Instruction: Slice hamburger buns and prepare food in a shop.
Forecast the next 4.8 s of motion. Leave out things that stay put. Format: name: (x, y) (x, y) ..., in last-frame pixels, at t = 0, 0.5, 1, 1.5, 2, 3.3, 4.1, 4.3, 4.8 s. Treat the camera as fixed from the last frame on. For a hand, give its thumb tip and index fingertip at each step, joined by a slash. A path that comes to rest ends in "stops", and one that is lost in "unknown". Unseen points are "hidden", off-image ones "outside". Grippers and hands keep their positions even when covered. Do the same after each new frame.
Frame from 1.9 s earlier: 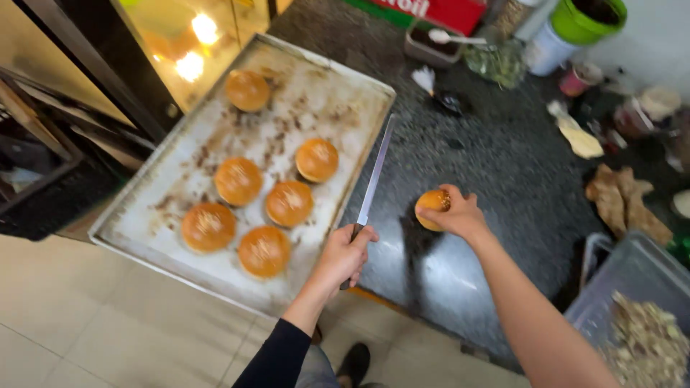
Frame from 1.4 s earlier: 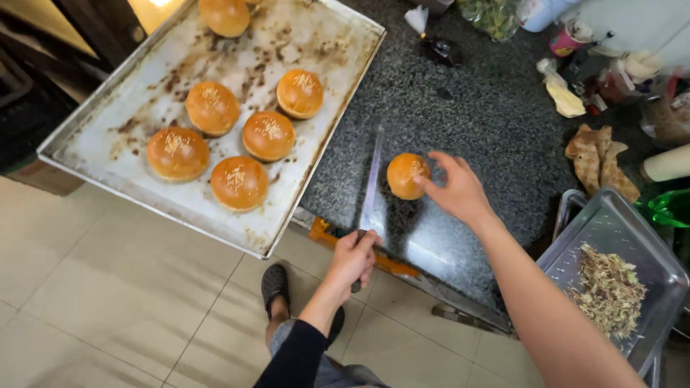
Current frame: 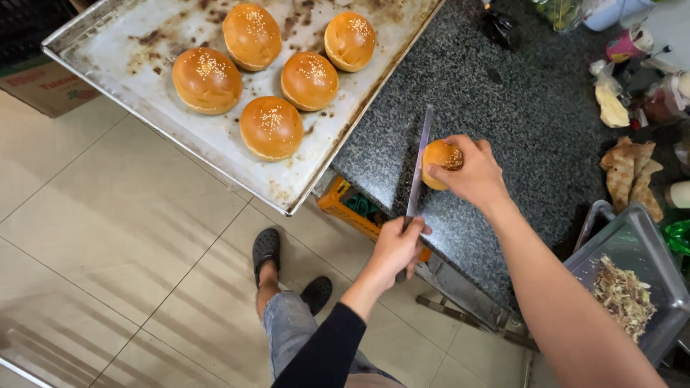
long bread knife: (415, 191) (419, 192) (421, 205) (423, 219) (425, 227) (396, 197) outside outside outside
sesame hamburger bun: (442, 164) (443, 163) (442, 165) (442, 164) (441, 167) (453, 161) outside (299, 7) (297, 12)
left hand: (420, 219)/(427, 238) (424, 224)/(432, 240) (427, 233)/(435, 246) (427, 246)/(431, 258) (429, 257)/(433, 270) (393, 233)/(396, 248) (241, 37)/(257, 63) (228, 5)/(239, 32) outside
right hand: (429, 172)/(449, 141) (429, 168)/(452, 140) (430, 166)/(454, 141) (431, 164)/(454, 141) (430, 167)/(453, 144) (444, 164)/(477, 138) (303, 21)/outside (286, 30)/outside outside

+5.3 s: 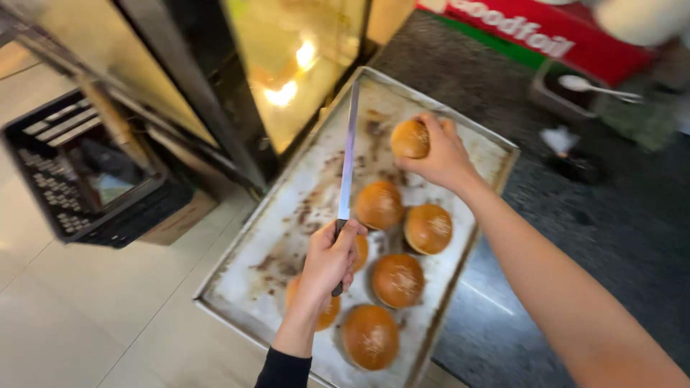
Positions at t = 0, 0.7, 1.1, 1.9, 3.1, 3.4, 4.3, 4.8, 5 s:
long bread knife: (346, 185) (503, 337) (492, 355) (511, 371) outside (526, 372) outside outside outside
sesame hamburger bun: (411, 140) (565, 326) (535, 336) (539, 336) (541, 326) (539, 322) (540, 329) (543, 329) (538, 325)
left hand: (353, 220)/(362, 236) (505, 375)/outside outside outside outside outside outside outside outside
right hand: (401, 164)/(418, 117) (543, 342)/(573, 303) (572, 349)/(600, 331) (526, 357)/(539, 317) (533, 339)/(553, 307) (530, 334)/(550, 304) (531, 339)/(553, 308) (537, 339)/(556, 310) (530, 336)/(554, 308)

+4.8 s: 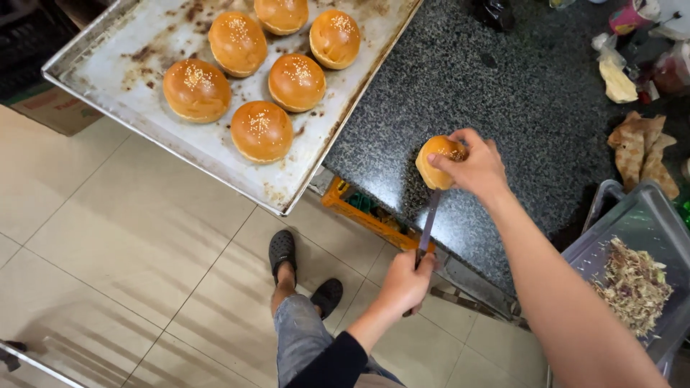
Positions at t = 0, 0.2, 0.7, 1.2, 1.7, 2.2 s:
long bread knife: (429, 221) (431, 208) (430, 221) (390, 203) (285, 94) outside
sesame hamburger bun: (441, 162) (438, 162) (440, 163) (446, 158) (392, 69) outside
left hand: (430, 252)/(436, 266) (434, 237)/(438, 251) (429, 253)/(431, 268) (395, 234)/(399, 248) (298, 143)/(308, 161) (129, 41)/(156, 63)
right hand: (431, 159)/(453, 139) (427, 162)/(451, 139) (429, 160)/(451, 142) (438, 162)/(468, 131) (379, 88)/(421, 29) (185, 21)/outside

